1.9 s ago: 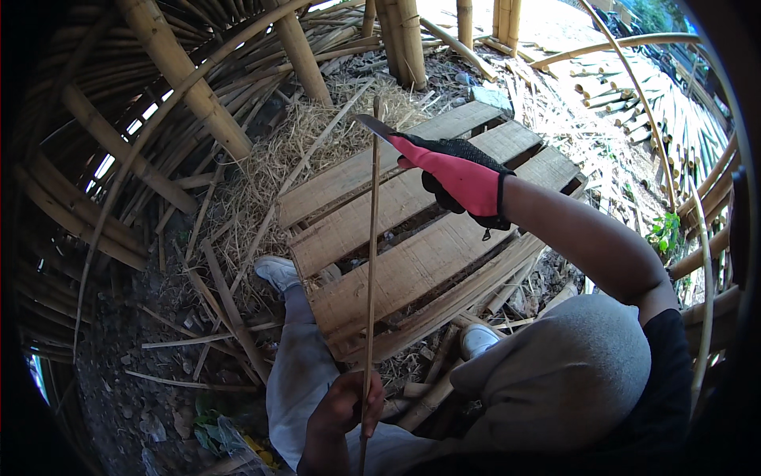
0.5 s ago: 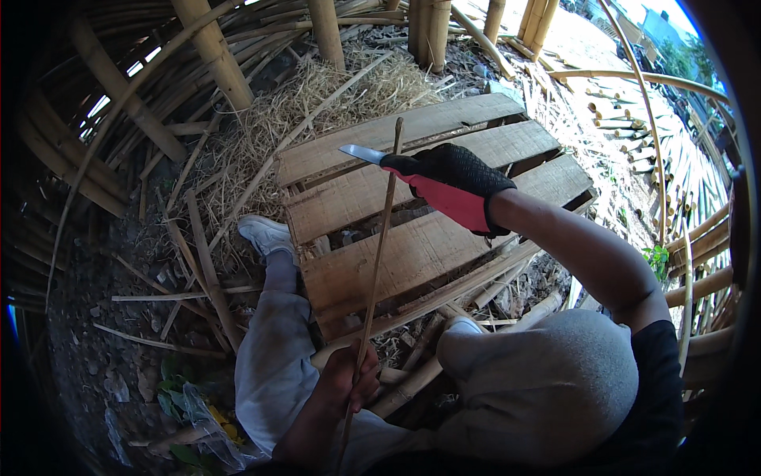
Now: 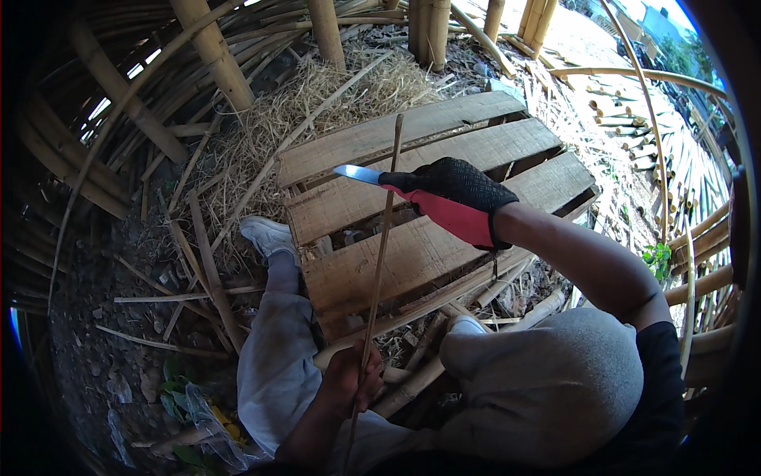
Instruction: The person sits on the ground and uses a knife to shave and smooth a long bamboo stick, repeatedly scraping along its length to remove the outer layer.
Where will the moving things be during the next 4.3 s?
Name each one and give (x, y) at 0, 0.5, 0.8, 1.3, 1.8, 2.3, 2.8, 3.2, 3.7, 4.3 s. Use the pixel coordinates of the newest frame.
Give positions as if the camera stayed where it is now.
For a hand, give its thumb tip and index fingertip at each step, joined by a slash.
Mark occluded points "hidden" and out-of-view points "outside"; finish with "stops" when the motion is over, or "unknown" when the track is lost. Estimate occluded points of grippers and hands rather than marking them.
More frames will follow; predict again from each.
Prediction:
small steel knife: (377, 178) (371, 188) (379, 155) (363, 228) (377, 199) (368, 207) (378, 190) (370, 215) (397, 259) (397, 251)
right hand: (405, 176)/(408, 185) (404, 181)/(418, 194) (402, 171)/(410, 180) (397, 206)/(402, 212) (406, 195)/(416, 205) (394, 202)/(397, 204) (406, 205)/(404, 203) (404, 227)/(377, 213) (423, 245)/(430, 225) (414, 236)/(401, 211)

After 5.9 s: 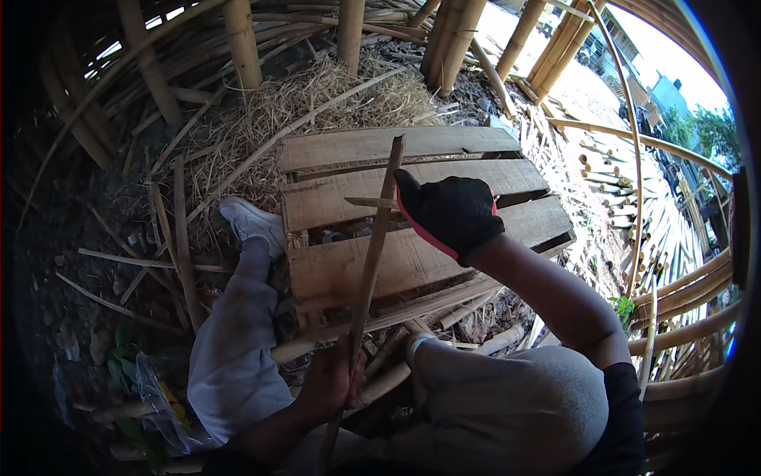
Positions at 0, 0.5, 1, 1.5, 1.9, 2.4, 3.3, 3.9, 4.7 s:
small steel knife: (394, 205) (380, 259) (385, 221) (376, 276) (390, 189) (399, 174) (395, 210) (375, 293) (391, 200)
right hand: (404, 201)/(406, 185) (385, 239)/(375, 224) (400, 218)/(408, 199) (373, 238)/(383, 227) (397, 178)/(408, 184) (404, 162)/(421, 164) (401, 199)/(409, 196) (369, 267)/(371, 247) (397, 214)/(399, 200)

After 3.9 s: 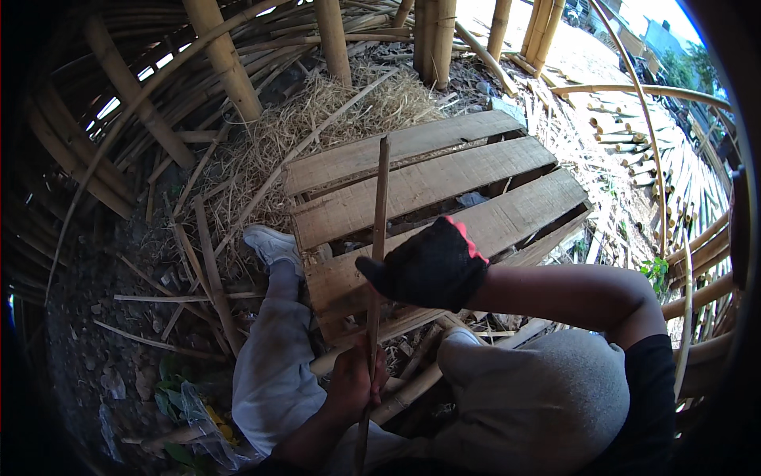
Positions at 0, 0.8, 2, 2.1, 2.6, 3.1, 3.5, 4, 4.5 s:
small steel knife: (390, 295) (392, 203) (385, 268) (388, 310) (389, 313) (394, 178) (396, 286) (397, 189) (393, 200)
right hand: (380, 271)/(380, 252) (399, 216)/(401, 202) (389, 254)/(396, 245) (389, 285)/(394, 278) (382, 272)/(379, 254) (404, 165)/(425, 174) (384, 235)/(411, 240) (402, 170)/(408, 166) (397, 183)/(420, 191)

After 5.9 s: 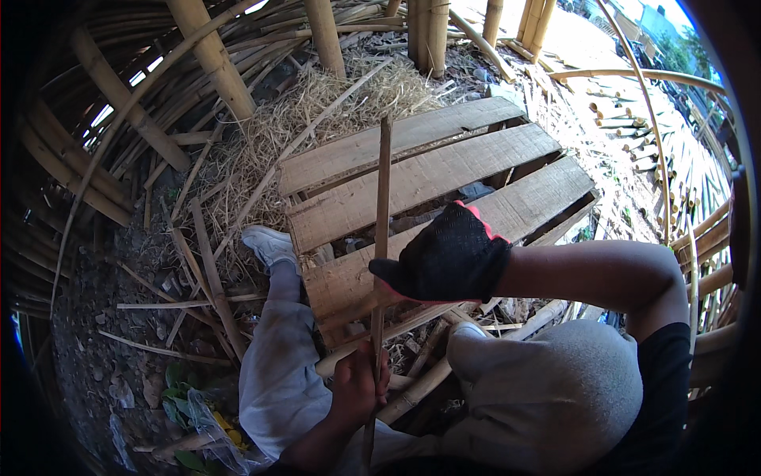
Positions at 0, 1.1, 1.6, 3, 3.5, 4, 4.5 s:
long flat bamboo stick: (378, 292) (379, 291) (379, 290) (314, 286) (306, 291) (314, 291) (343, 297)
small steel knife: (390, 299) (473, 119) (459, 110) (390, 271) (377, 231) (381, 224) (416, 125)
left hand: (361, 342)/(384, 367) (366, 348)/(383, 365) (366, 347)/(384, 365) (317, 357)/(325, 377) (312, 360)/(318, 379) (318, 355)/(323, 376) (340, 357)/(350, 372)
right hand: (389, 277)/(427, 271) (482, 134)/(475, 118) (471, 123)/(456, 107) (427, 238)/(395, 230) (396, 226)/(380, 215) (406, 214)/(372, 209) (432, 145)/(425, 127)

